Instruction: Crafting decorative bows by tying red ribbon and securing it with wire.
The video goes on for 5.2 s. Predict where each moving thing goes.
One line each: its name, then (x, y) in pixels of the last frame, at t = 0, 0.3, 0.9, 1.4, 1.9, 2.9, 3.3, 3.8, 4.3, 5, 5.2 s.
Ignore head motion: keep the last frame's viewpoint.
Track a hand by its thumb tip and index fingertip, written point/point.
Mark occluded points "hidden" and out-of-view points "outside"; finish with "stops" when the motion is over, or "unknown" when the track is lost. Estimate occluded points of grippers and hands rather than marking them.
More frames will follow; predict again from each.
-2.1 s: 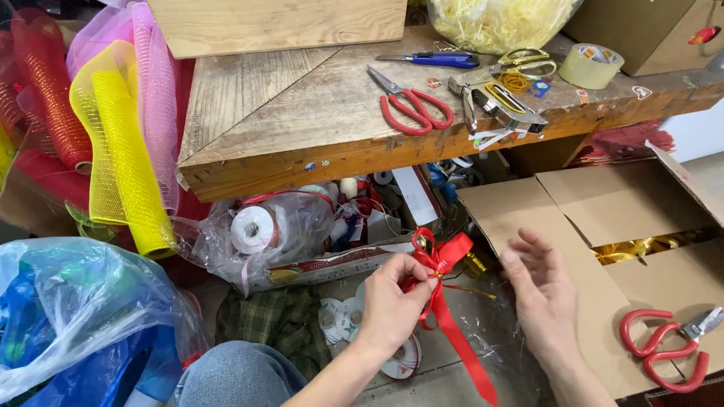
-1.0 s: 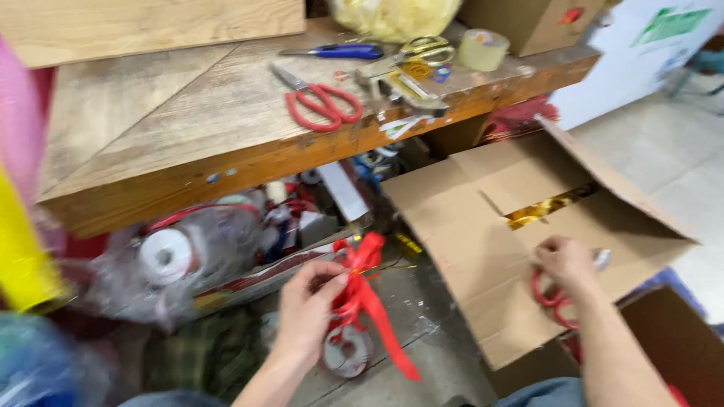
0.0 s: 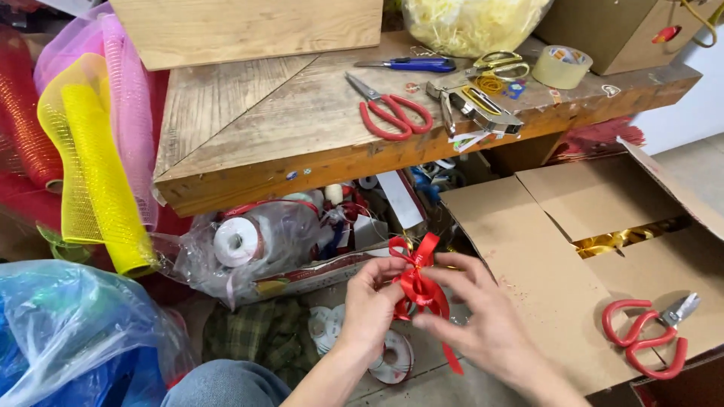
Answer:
red ribbon bow: (416, 275) (426, 273) (439, 277) (439, 301) (433, 297) (432, 290) (420, 276) (429, 282) (432, 278) (431, 290) (436, 299)
left hand: (408, 285)/(407, 265) (414, 285)/(412, 270) (425, 280)/(409, 264) (433, 296)/(432, 280) (443, 308)/(428, 280) (429, 291)/(421, 282) (414, 274)/(406, 268) (429, 292)/(425, 275) (424, 290)/(427, 267) (423, 280)/(425, 282) (437, 293)/(433, 289)
right hand: (416, 324)/(418, 274) (470, 275)/(466, 267) (453, 284)/(449, 276) (457, 280)/(443, 253) (454, 272)/(452, 271) (466, 276)/(466, 253) (437, 313)/(445, 241) (450, 290)/(447, 251) (463, 285)/(460, 247) (441, 289)/(447, 265) (445, 282)/(442, 280)

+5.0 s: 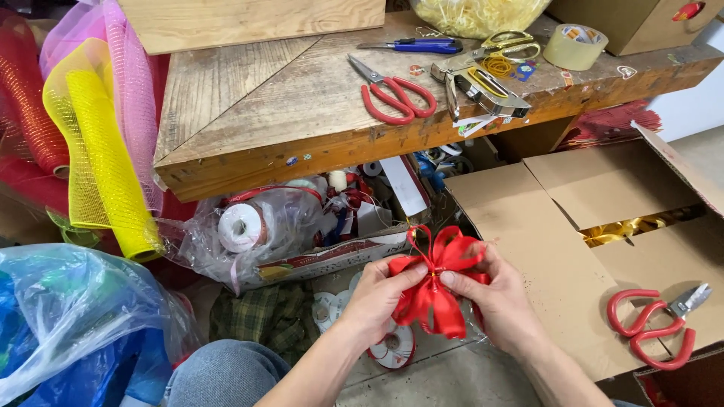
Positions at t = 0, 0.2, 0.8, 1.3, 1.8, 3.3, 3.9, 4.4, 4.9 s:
red ribbon bow: (434, 277) (439, 286) (432, 276) (438, 272) (473, 247) (373, 234) (371, 227) (366, 217) (355, 208)
red-handled scissors: (663, 318) (663, 318) (663, 318) (663, 318) (663, 318) (635, 262) (434, 309) (432, 310) (450, 304)
left hand: (426, 267)/(428, 269) (440, 280)/(436, 275) (428, 280)/(426, 272) (429, 256)/(428, 256) (425, 281)/(424, 260) (381, 260)/(385, 211) (392, 278)/(391, 211) (398, 277)/(391, 209) (381, 241)/(357, 191)
right hand: (444, 276)/(451, 252) (449, 269)/(446, 267) (446, 275)/(444, 255) (457, 271)/(455, 252) (499, 254)/(497, 230) (599, 292)/(608, 225) (456, 321)/(410, 304) (442, 310)/(414, 314) (477, 310)/(430, 291)

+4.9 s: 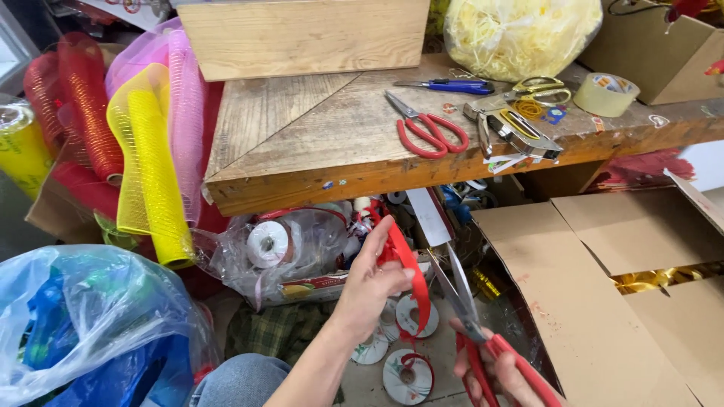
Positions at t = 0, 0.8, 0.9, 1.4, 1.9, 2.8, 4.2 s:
red ribbon bow: (388, 235) (384, 234) (383, 235) (390, 243) (447, 314) hidden hidden
red-handled scissors: (480, 339) (458, 328) (457, 328) (553, 308) (695, 361) (708, 377) (708, 377)
red ribbon with white lettering: hidden hidden hidden (448, 366) (448, 366) (448, 366) (473, 302)
left hand: (412, 269)/(389, 219) (420, 282)/(403, 232) (419, 284)/(402, 233) (396, 254)/(399, 238) (433, 272)/(446, 291) (422, 251)/(434, 261) (465, 287)/(469, 272)
right hand: (506, 348)/(455, 325) (477, 325)/(418, 332) (473, 324)/(422, 337) (563, 289)/(520, 296) (666, 327)/(695, 358) unknown

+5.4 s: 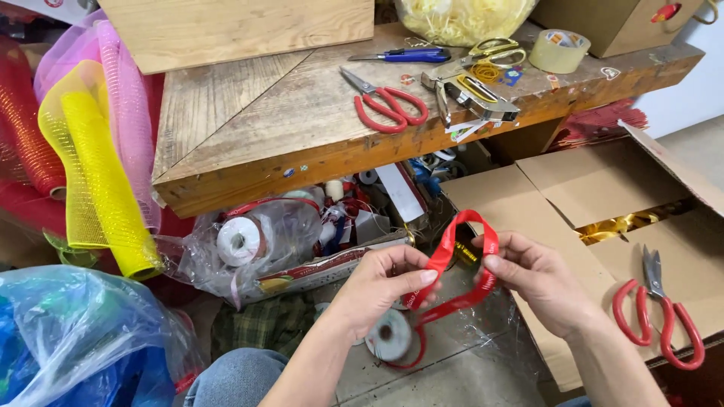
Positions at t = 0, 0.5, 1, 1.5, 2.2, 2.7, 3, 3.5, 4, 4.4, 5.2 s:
red ribbon with white lettering: (458, 254) (452, 263) (443, 276) (433, 275) (420, 266) (420, 266) (423, 267) (426, 271) (429, 273) (429, 269) (438, 271)
thin gold wire: hidden hidden hidden hidden hidden hidden (455, 265) (445, 268) (436, 271) (439, 271) hidden
left hand: (435, 276)/(430, 272) (446, 276)/(447, 276) (449, 280)/(446, 276) (438, 276)/(435, 271) (422, 264)/(421, 263) (425, 265)/(418, 264) (430, 267)/(421, 264) (432, 270)/(424, 265) (429, 270)/(427, 270) (432, 268)/(429, 264) (432, 271)/(435, 266)
right hand: (488, 260)/(474, 246) (470, 264)/(452, 250) (452, 268)/(439, 263) (464, 264)/(454, 248) (602, 272)/(602, 274) (590, 234)/(591, 231) (474, 271)/(468, 264) (458, 275)/(457, 268) (444, 285)/(440, 277) (451, 278)/(446, 271) (453, 279)/(448, 271)

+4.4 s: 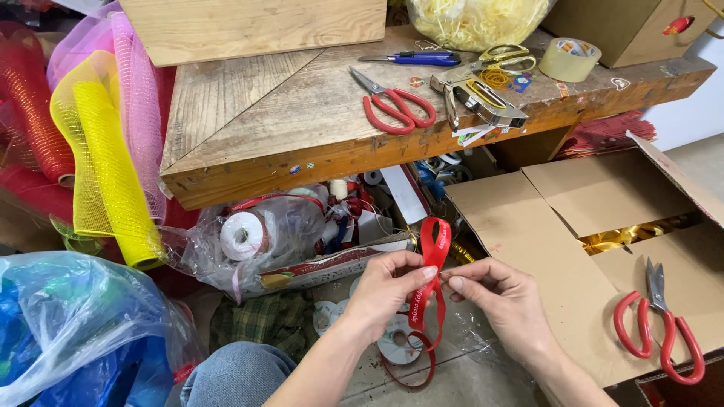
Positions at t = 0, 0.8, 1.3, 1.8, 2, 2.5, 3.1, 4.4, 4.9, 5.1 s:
red ribbon with white lettering: (432, 272) (440, 274) (446, 274) (447, 279) (454, 274) (653, 225) (451, 337) (457, 283) stops
left hand: (434, 272)/(432, 267) (434, 274)/(438, 269) (439, 274)/(443, 271) (445, 283)/(447, 280) (449, 278)/(449, 281) (438, 310)/(439, 281) (425, 278)/(406, 320) (430, 285)/(434, 263) (435, 290)/(438, 265) (437, 292)/(441, 264)
right hand: (453, 282)/(448, 274) (456, 283)/(451, 275) (458, 279)/(454, 279) (453, 282)/(441, 268) (457, 274)/(450, 264) (649, 214)/(655, 208) (430, 351)/(424, 348) (460, 280)/(449, 269) stops

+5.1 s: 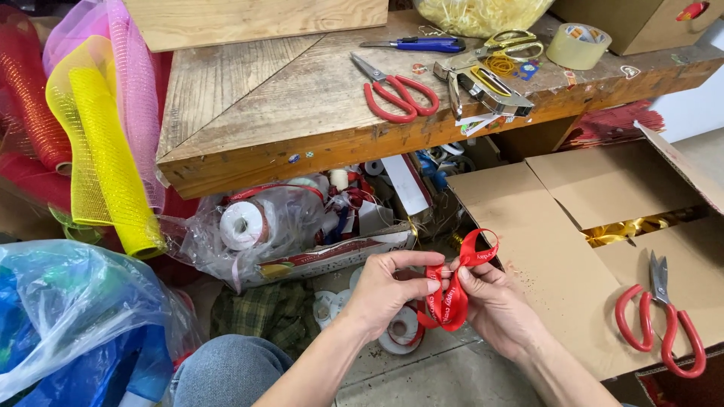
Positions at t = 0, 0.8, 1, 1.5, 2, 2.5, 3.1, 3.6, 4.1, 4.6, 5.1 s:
red ribbon with white lettering: (457, 279) (450, 282) (453, 282) (487, 294) (470, 274) (460, 279) (462, 277) (456, 283) (508, 244) (444, 314) (445, 353)
left hand: (440, 285)/(443, 257) (438, 290)/(453, 258) (440, 291)/(451, 252) (442, 283)/(450, 282) (437, 284)/(443, 260) (434, 285)/(448, 262) (448, 286)/(452, 256) (438, 295)/(454, 264) (453, 296)/(441, 255) (410, 245)/(416, 227) (456, 297)/(455, 328)
right hand: (461, 272)/(454, 266) (444, 281)/(435, 265) (449, 278)/(443, 269) (481, 294)/(472, 294) (472, 274)/(459, 270) (461, 277)/(450, 266) (461, 275)/(453, 269) (447, 283)/(437, 276) (505, 238)/(500, 237) (417, 360)/(412, 363) (417, 382)/(413, 372)

